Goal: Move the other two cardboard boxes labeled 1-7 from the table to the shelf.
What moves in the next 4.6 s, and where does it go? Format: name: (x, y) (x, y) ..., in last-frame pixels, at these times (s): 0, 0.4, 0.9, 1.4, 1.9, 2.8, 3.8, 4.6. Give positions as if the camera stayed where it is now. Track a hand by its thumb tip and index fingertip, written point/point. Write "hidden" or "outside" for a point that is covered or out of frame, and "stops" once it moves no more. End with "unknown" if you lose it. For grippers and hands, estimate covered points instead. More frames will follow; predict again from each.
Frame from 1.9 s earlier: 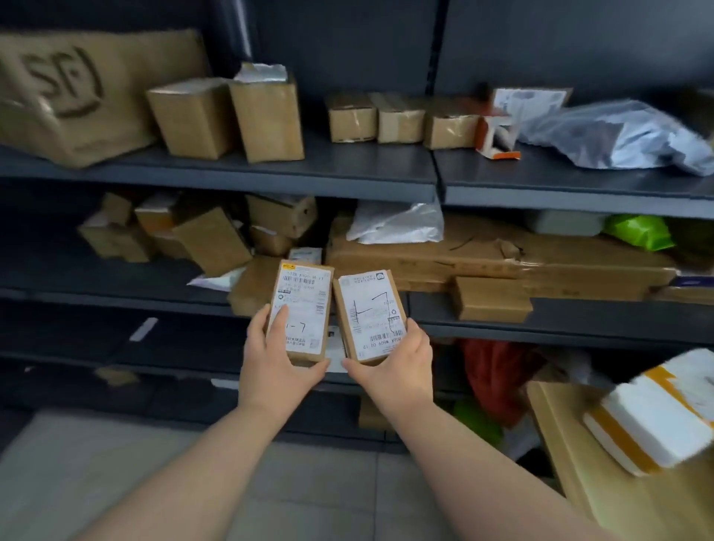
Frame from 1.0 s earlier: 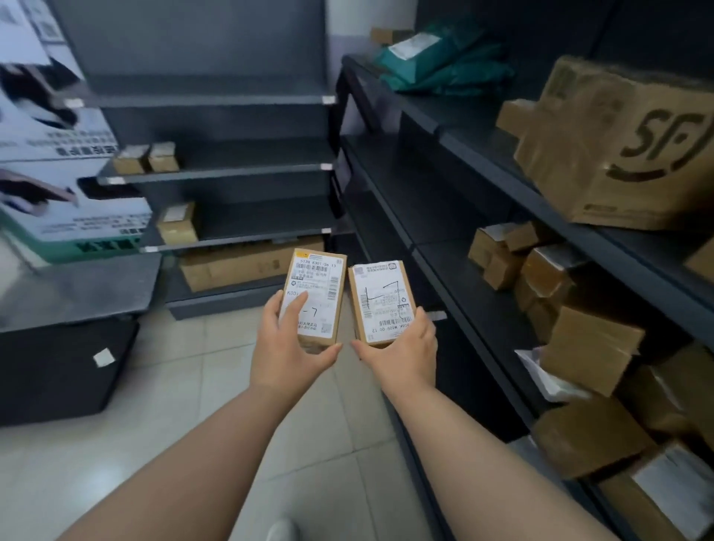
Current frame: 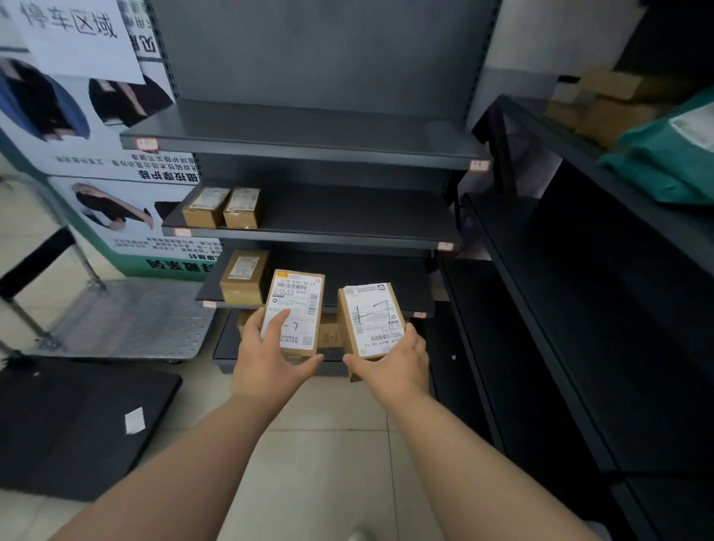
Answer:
small cardboard box labeled 1-7 with yellow-cornered label: (293, 312) (309, 243) (280, 209) (294, 195) (300, 206) (298, 207) (298, 207) hidden
small cardboard box with large handwritten 1-7: (371, 320) (365, 246) (329, 210) (332, 197) (341, 202) (340, 203) (340, 203) hidden
left hand: (318, 352)/(282, 305) (332, 272)/(299, 236) (294, 231)/(271, 202) (304, 212)/(288, 188) (311, 220)/(294, 199) (301, 219)/(291, 190) (411, 283)/(437, 260) unknown
right hand: (347, 351)/(413, 318) (346, 272)/(399, 243) (312, 229)/(358, 209) (316, 208)/(358, 199) (326, 208)/(364, 201) (322, 218)/(344, 187) (428, 301)/(462, 282) unknown

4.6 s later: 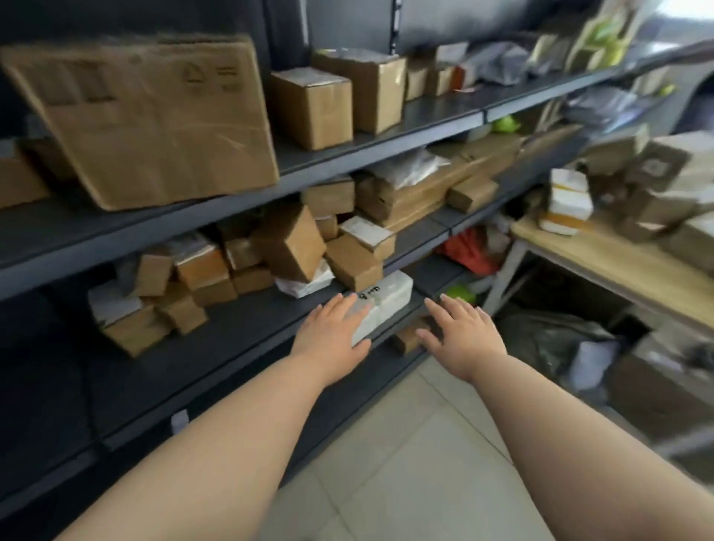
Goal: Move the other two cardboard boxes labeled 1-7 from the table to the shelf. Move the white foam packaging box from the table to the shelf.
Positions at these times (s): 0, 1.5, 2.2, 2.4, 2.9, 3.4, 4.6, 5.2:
white foam box with orange tape: (567, 201) (567, 201) (567, 201) (567, 201) (566, 198) (561, 210) (592, 193) (525, 219)
left hand: (371, 334)/(370, 297) (626, 209)/(631, 192) (586, 184)/(586, 173) (579, 182)/(576, 171) (570, 185)/(564, 175) (566, 193)/(551, 193) (609, 187)/(581, 171) (565, 214)/(515, 200)
right hand: (417, 325)/(426, 293) (673, 213)/(692, 201) (616, 183)/(629, 174) (608, 179)/(618, 170) (586, 183)/(593, 177) (577, 196)/(582, 206) (614, 192)/(616, 193) (564, 222)/(544, 207)

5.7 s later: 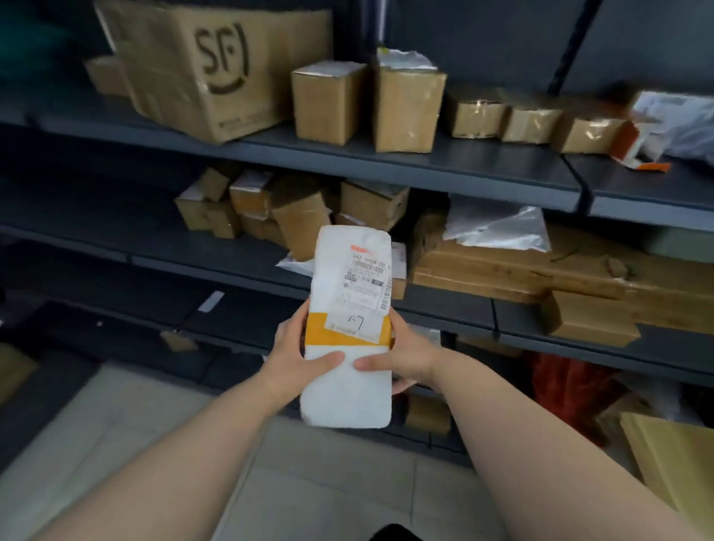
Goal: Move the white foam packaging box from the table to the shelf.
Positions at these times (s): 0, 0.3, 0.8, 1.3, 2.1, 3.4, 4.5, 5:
white foam box with orange tape: (349, 326) (231, 315) (60, 335) outside outside outside outside outside
left hand: (343, 353)/(316, 299) (239, 335)/(198, 301) (69, 353)/(8, 348) outside outside outside outside outside
right hand: (357, 370)/(368, 308) (246, 346)/(264, 300) (94, 351)/(92, 317) outside outside outside outside outside

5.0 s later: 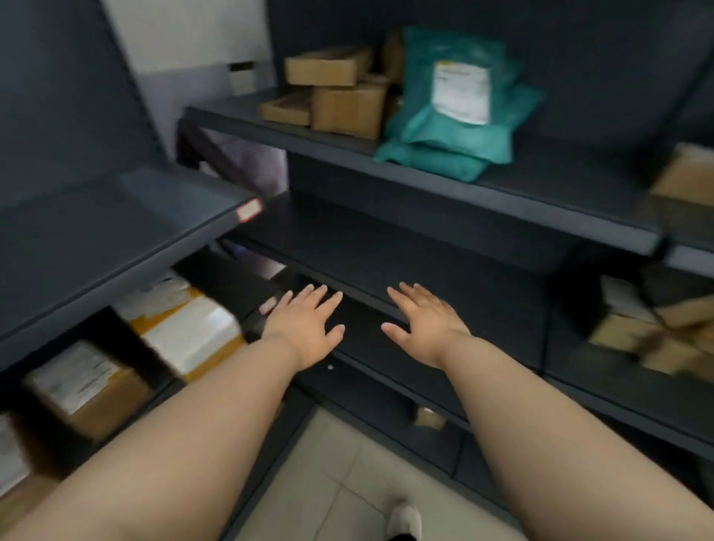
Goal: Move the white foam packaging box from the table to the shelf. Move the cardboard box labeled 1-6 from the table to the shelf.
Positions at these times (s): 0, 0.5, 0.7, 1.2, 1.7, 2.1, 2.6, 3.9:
left hand: (344, 320)/(340, 285) outside outside unknown
right hand: (384, 319)/(390, 281) outside outside unknown

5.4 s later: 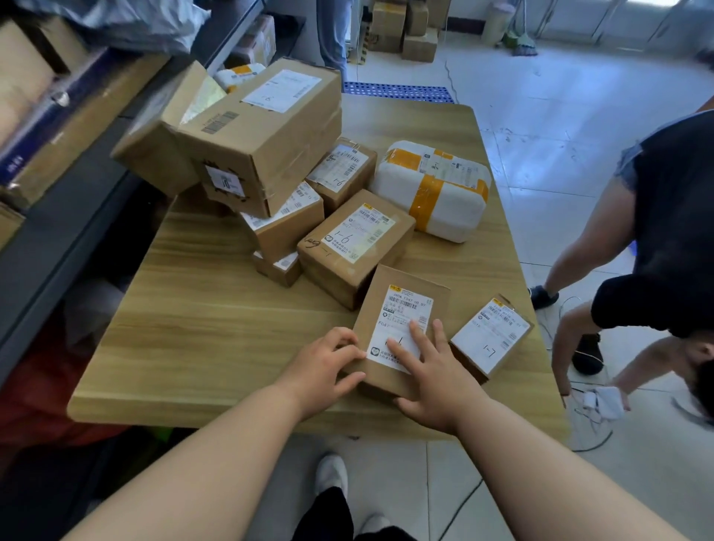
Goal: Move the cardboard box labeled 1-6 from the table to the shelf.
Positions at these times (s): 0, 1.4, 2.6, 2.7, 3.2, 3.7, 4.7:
cardboard box labeled 1-6: (399, 329) (327, 306) hidden hidden hidden hidden hidden
left hand: (364, 377)/(361, 364) (275, 343)/(276, 297) unknown
right hand: (392, 397)/(388, 334) (369, 317)/(377, 289) unknown

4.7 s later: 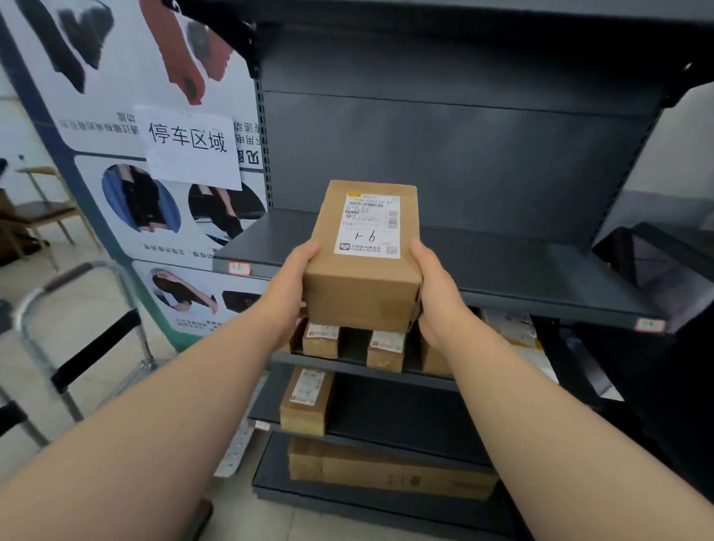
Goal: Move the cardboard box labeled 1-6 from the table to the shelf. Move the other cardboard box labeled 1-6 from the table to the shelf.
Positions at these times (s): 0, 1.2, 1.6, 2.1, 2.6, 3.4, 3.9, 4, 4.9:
cardboard box labeled 1-6: (364, 251) (289, 220) (286, 221) hidden hidden hidden hidden hidden hidden
left hand: (313, 241)/(326, 254) (262, 197)/(265, 195) (331, 203)/(339, 187) (528, 300)/(553, 285) unknown
right hand: (409, 240)/(407, 245) (317, 204)/(325, 211) (358, 216)/(378, 207) (573, 328)/(609, 320) unknown

